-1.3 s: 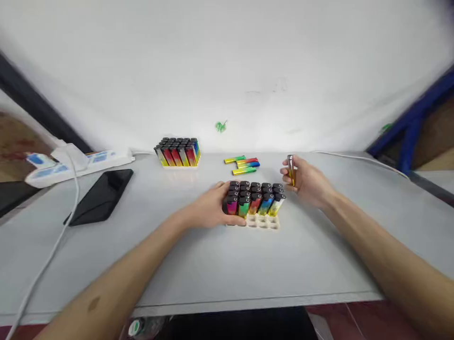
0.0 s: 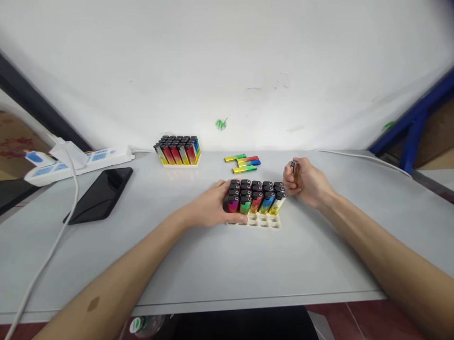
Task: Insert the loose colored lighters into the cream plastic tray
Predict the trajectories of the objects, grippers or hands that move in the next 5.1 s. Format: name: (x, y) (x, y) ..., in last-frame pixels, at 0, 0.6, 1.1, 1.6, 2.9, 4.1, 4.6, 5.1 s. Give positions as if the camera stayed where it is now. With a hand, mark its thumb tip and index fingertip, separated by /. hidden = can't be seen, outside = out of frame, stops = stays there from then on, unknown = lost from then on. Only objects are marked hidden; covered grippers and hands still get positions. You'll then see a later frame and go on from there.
cream plastic tray of lighters: (255, 205) (254, 205) (254, 204) (253, 205) (245, 205) (248, 200) stops
silver and yellow lighter: (294, 171) (293, 168) (272, 194) (257, 205) (249, 203) stops
green and yellow lighter: (245, 169) (245, 169) (245, 169) (245, 169) (244, 169) (284, 165) (281, 166) (285, 165)
left hand: (249, 222)/(247, 186) (249, 221)/(246, 187) (248, 220)/(248, 185) (249, 221)/(247, 187) (233, 222)/(239, 186) (240, 215)/(240, 181) stops
right hand: (290, 161)/(290, 173) (287, 160)/(286, 166) (276, 193)/(283, 179) (257, 208)/(264, 199) (256, 178)/(253, 167) (282, 148)/(286, 170) (278, 151)/(283, 172) (284, 146)/(277, 164)

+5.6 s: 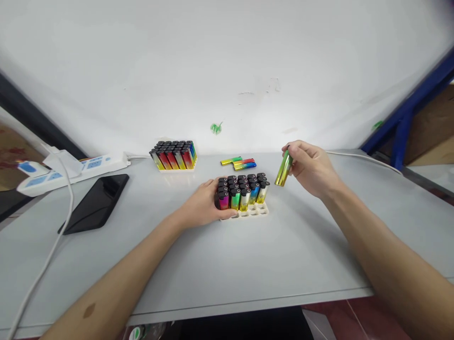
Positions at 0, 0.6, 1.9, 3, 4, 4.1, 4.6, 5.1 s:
green and yellow lighter: (284, 168) (256, 199) stops
blue and yellow lighter: (245, 166) (245, 166) (251, 172) (272, 174) (277, 170) (277, 170) (275, 170) (279, 182)
right hand: (289, 147)/(286, 155) (251, 195)/(255, 188) (262, 176)/(261, 173) (266, 157)/(263, 170) (274, 159)/(278, 173) (275, 155)/(278, 174) (276, 153)/(272, 173) (278, 168)/(277, 172)

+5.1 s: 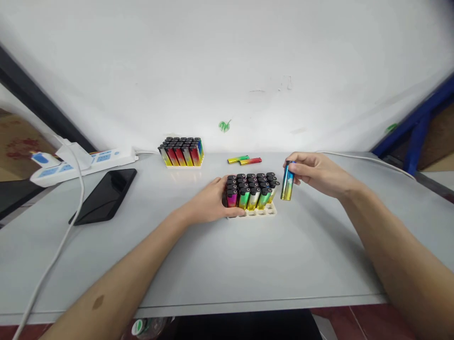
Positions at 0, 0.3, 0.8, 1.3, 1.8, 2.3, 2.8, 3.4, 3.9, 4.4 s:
blue and yellow lighter: (288, 181) (278, 194) (274, 196) stops
red and yellow lighter: (250, 161) (250, 161) (250, 161) (250, 161) (247, 162) (265, 171) (283, 181) (294, 171) (295, 169) (292, 174)
green and yellow lighter: (238, 159) (238, 159) (238, 159) (238, 159) (238, 159) (253, 169) (262, 171) stops
left hand: (246, 213)/(239, 181) (245, 216)/(240, 181) (245, 216)/(241, 179) (247, 211)/(242, 177) (249, 207)/(239, 169) (249, 205)/(240, 171) (249, 206)/(240, 172) (246, 203)/(242, 179) (246, 204)/(241, 175) (246, 205)/(242, 179)
right hand: (288, 167)/(286, 171) (283, 193)/(285, 185) (278, 199)/(286, 186) (274, 170)/(279, 179) (245, 168)/(242, 155) (267, 183)/(258, 172) (285, 185)/(291, 183) (289, 156)/(282, 167) (295, 150)/(288, 172) (286, 164)/(294, 181)

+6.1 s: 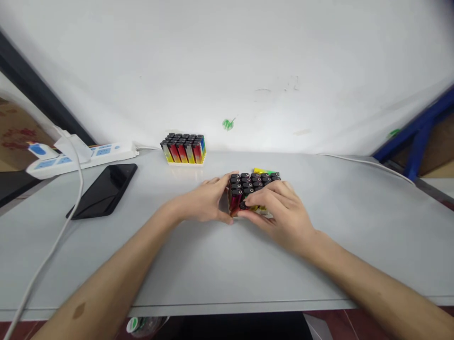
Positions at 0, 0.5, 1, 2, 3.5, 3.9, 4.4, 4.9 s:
green and yellow lighter: (265, 171) (265, 171) (269, 170) (296, 173) (305, 169) (253, 203) stops
left hand: (237, 223)/(245, 177) (241, 218)/(243, 175) (240, 217)/(243, 176) (252, 211)/(252, 172) (255, 221)/(259, 177) (257, 226)/(261, 176) (256, 210)/(258, 175) (254, 214)/(244, 165)
right hand: (244, 209)/(247, 209) (286, 168)/(278, 163) (277, 176)/(280, 175) (295, 155)/(291, 178) (305, 157)/(305, 157) (248, 208)/(256, 197) (253, 203)/(251, 198) (277, 179)/(270, 169)

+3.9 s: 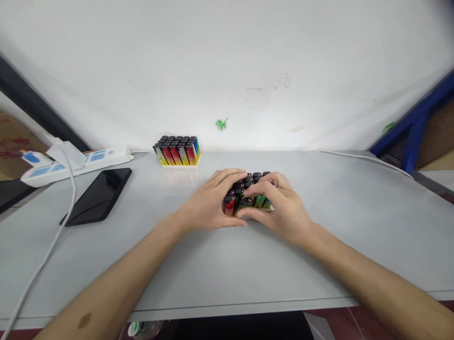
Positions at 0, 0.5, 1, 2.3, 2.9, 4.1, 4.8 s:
left hand: (250, 227)/(252, 176) (248, 211)/(249, 175) (247, 215)/(237, 165) (247, 211)/(239, 178) (247, 212)/(240, 178) (245, 212)/(240, 181) (248, 220)/(240, 179)
right hand: (240, 209)/(247, 198) (245, 204)/(242, 199) (268, 179)/(262, 169) (249, 202)/(252, 177) (250, 201)/(253, 177) (250, 204)/(252, 178) (249, 207)/(253, 168)

